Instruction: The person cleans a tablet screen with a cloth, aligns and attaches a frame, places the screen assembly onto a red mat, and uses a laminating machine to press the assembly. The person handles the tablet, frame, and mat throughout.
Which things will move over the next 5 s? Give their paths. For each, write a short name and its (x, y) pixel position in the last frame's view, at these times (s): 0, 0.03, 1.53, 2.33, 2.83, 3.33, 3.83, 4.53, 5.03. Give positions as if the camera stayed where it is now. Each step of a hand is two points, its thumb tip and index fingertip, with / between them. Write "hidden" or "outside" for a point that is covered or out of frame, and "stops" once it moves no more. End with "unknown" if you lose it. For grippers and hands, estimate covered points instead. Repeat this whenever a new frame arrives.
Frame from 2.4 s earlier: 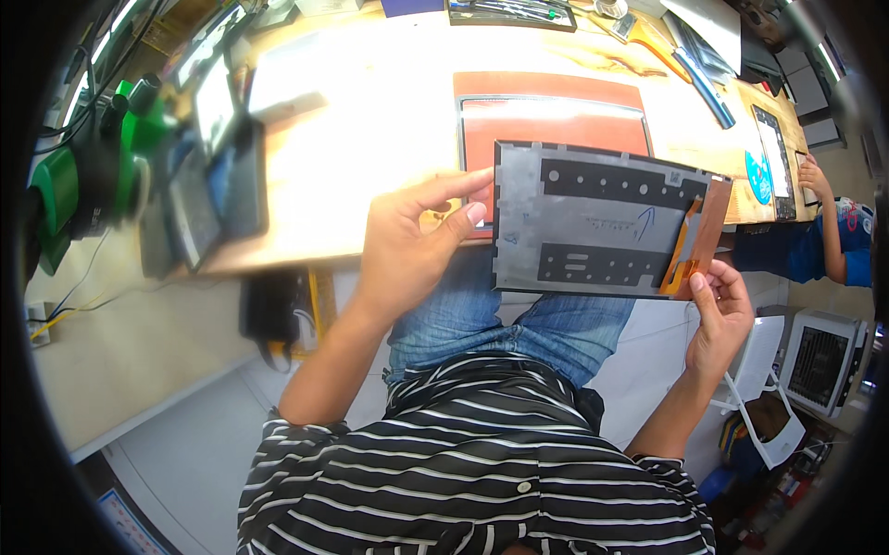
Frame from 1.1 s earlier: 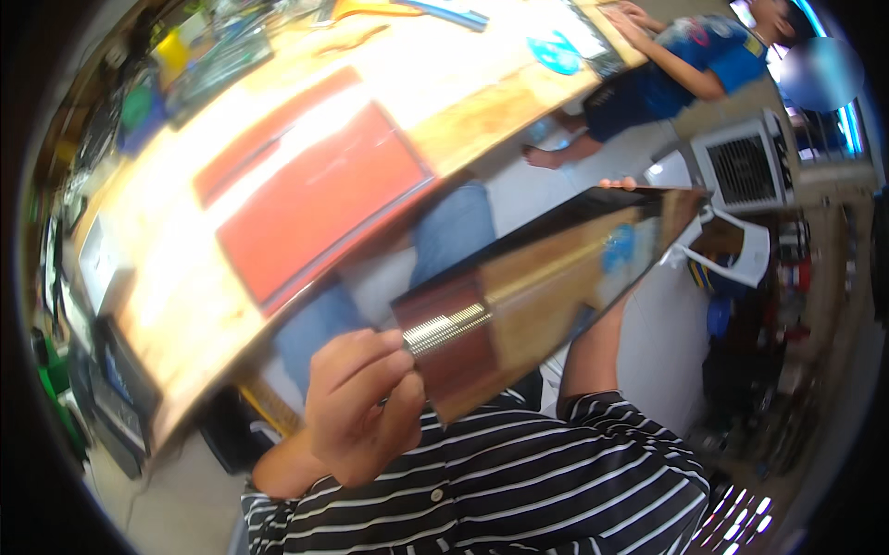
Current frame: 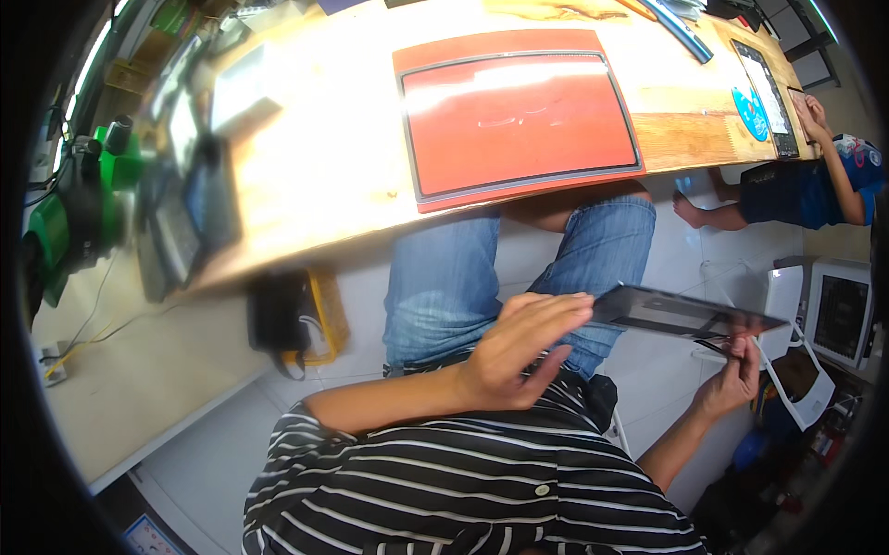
tablet display panel with orange flex cable: (683, 316) (674, 312) (534, 95) (534, 96) (466, 108) (535, 96) stops
left hand: (564, 346)/(589, 310) (554, 345)/(575, 306) (401, 153)/(383, 88) (417, 150)/(375, 80) (427, 153)/(386, 80) (425, 155)/(388, 89) (421, 164)/(385, 95) (420, 154)/(392, 91) (427, 163)/(397, 97)
right hand: (741, 342)/(743, 335) (734, 340)/(735, 334) (689, 113)/(685, 102) (697, 110)/(690, 98) unknown

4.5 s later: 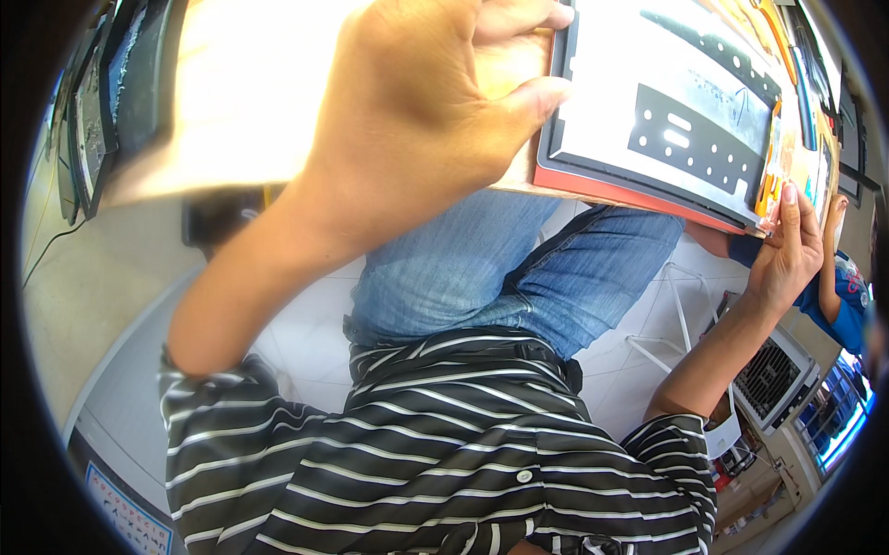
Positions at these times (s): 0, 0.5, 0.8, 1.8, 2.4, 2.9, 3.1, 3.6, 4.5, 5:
tablet display panel with orange flex cable: (692, 90) (693, 92) (692, 92) (689, 90) (684, 102) (686, 126) (684, 131) (682, 149) (681, 168) (683, 170)
left hand: (557, 88)/outside (553, 103)/outside (551, 105)/outside (546, 110)/outside (539, 116)/outside (534, 146)/outside (533, 152)/(568, 12) (554, 224)/(578, 31) (551, 214)/(579, 76) (554, 200)/(579, 67)
right hand: (790, 199)/(788, 183) (790, 201)/(789, 184) (792, 201)/(789, 182) (788, 200)/(789, 183) (779, 208)/(779, 194) (770, 225)/(773, 213) (768, 226)/(769, 218) (764, 234)/(766, 227) (762, 241)/(760, 236) (766, 245)/(763, 242)

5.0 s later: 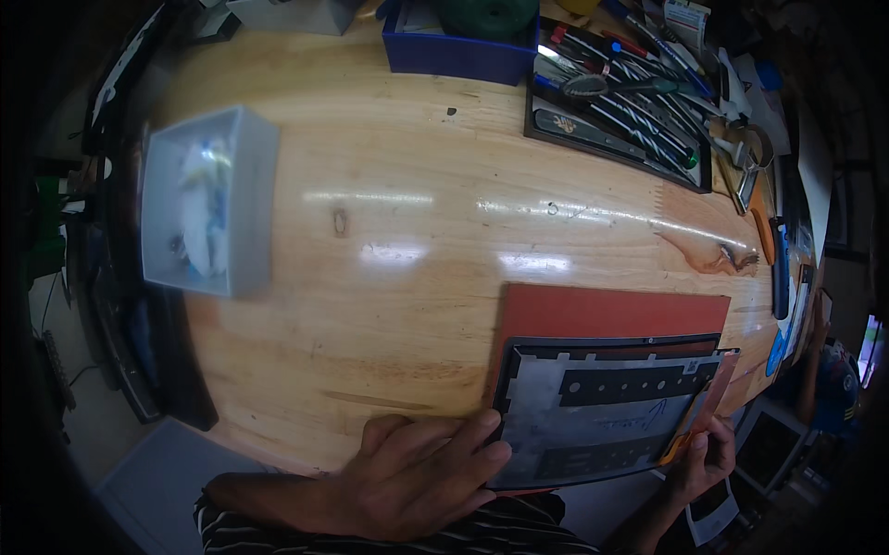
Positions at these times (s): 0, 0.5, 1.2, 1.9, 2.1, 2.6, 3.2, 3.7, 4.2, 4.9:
tablet display panel with orange flex cable: (611, 423) (610, 425) (609, 425) (607, 421) (608, 421) (608, 421) (604, 422) (593, 393) (610, 367) (607, 392)
left hand: (484, 492)/(500, 443) (486, 477)/(499, 425) (485, 482)/(494, 435) (482, 490)/(492, 442) (484, 493)/(494, 441) (466, 453)/(485, 424) (463, 464)/(473, 419) (441, 445)/(463, 394) (463, 429)/(472, 382) (436, 406)/(434, 345)
right hand: (702, 436)/(706, 424) (702, 437)/(704, 425) (698, 436)/(699, 423) (698, 434)/(698, 421) (697, 434)/(696, 422) (697, 435)/(698, 421) (695, 435)/(699, 419) (708, 414)/(715, 396) (715, 385)/(721, 366) (693, 396)/(697, 377)

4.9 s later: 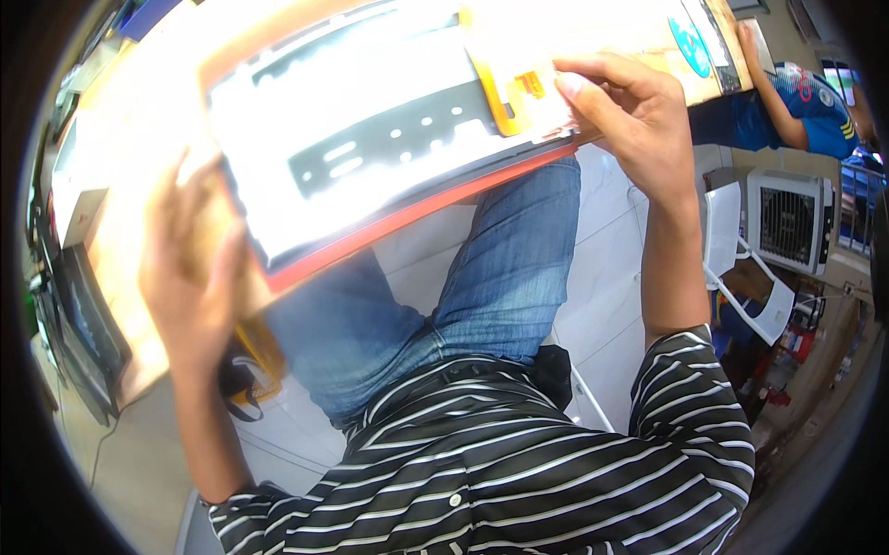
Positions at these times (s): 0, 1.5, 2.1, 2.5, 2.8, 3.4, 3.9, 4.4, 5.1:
tablet display panel with orange flex cable: (382, 104) (398, 116) (404, 106) (401, 109) (397, 110) (403, 113) stops
left hand: (230, 223)/(180, 151) (207, 248)/(160, 176) (214, 260)/(157, 189) (205, 261)/(157, 192) (210, 263)/(156, 194) stops
right hand: (570, 86)/(559, 67) (580, 165)/(552, 75) (580, 177)/(555, 79) (578, 175)/(556, 86) (581, 175)/(557, 89) (588, 182)/(564, 100) (584, 188)/(562, 105) (590, 187)/(568, 108) (590, 181)/(565, 97)

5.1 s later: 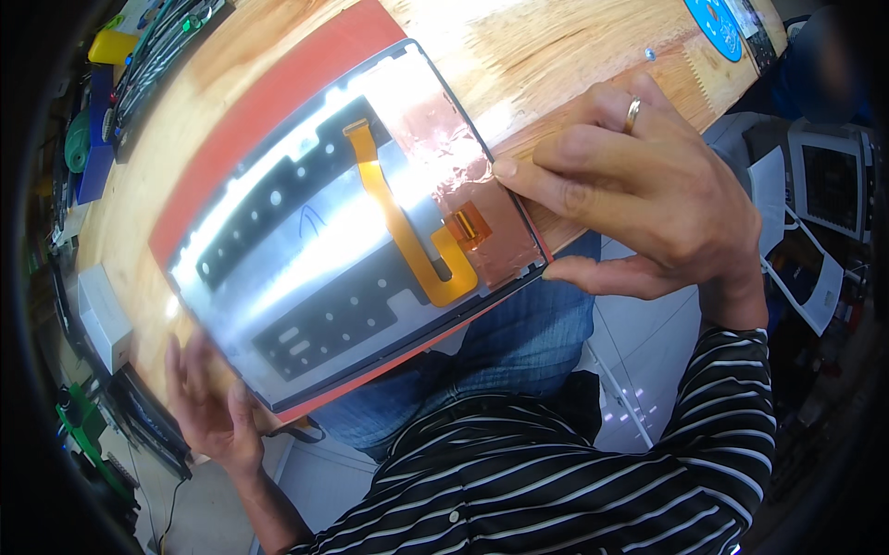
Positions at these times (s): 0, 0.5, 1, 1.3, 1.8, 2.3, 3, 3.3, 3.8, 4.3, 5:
tablet display panel with orange flex cable: (346, 222) (346, 224) (350, 258) (354, 269) (369, 290) (384, 284) (318, 339) (301, 305) (308, 267) (322, 221) (356, 336)
tablet front glass with bezel frame: (346, 222) (346, 222) (346, 222) (346, 222) (346, 222) (346, 222) (346, 222) (312, 249) (321, 223) (326, 193) (358, 293)
left hand: (236, 381)/(169, 338) (236, 382)/(169, 341) (255, 393)/(186, 348) (263, 402)/(197, 357) (275, 418)/(209, 373) (264, 408)/(194, 360) (194, 353)/(162, 303) (270, 301)/(293, 252) (297, 269)/(286, 222) (289, 94)/(233, 121) (323, 174)/(251, 231)
right hand: (574, 264)/(517, 177) (575, 265)/(522, 180) (563, 272)/(523, 184) (565, 283)/(526, 199) (570, 277)/(533, 201) (592, 286)/(555, 184) (516, 357)/(506, 340) (499, 369)/(490, 353) (505, 351)/(496, 333) (432, 379)/(410, 313) (471, 419)/(418, 314)

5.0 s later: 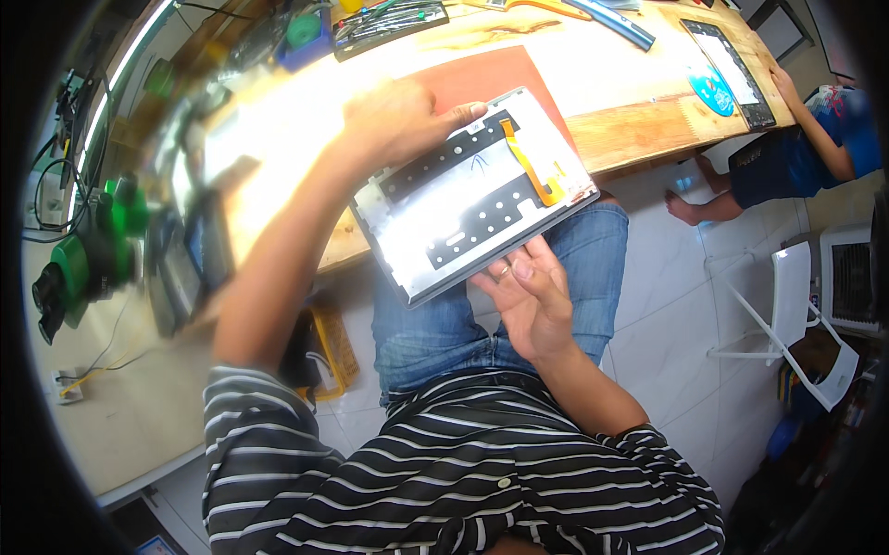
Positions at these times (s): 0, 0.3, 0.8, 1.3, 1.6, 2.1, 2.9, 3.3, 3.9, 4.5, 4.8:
tablet display panel with orange flex cable: (465, 191) (472, 195) (448, 162) (417, 84) (403, 71) (460, 247) (688, 215) (823, 239) (858, 189) (842, 143) (852, 159)
tablet front glass with bezel frame: (465, 191) (473, 195) (459, 164) (427, 88) (415, 76) (469, 240) (679, 217) (816, 243) (852, 192) (834, 146) (845, 162)
left hand: (479, 113)/(411, 136) (428, 238)/(429, 135) (415, 245)/(384, 127) (298, 126)/(352, 76) (260, 81)/(360, 62) (267, 187)/(385, 181) (609, 18)/(626, 78) unknown
right hand: (521, 264)/(499, 214) (514, 278)/(519, 206) (499, 211)/(553, 112) outside/(513, 12) outside/(487, 4) (678, 167)/(562, 175) (776, 274)/(753, 228) (866, 304)/(858, 251) unknown

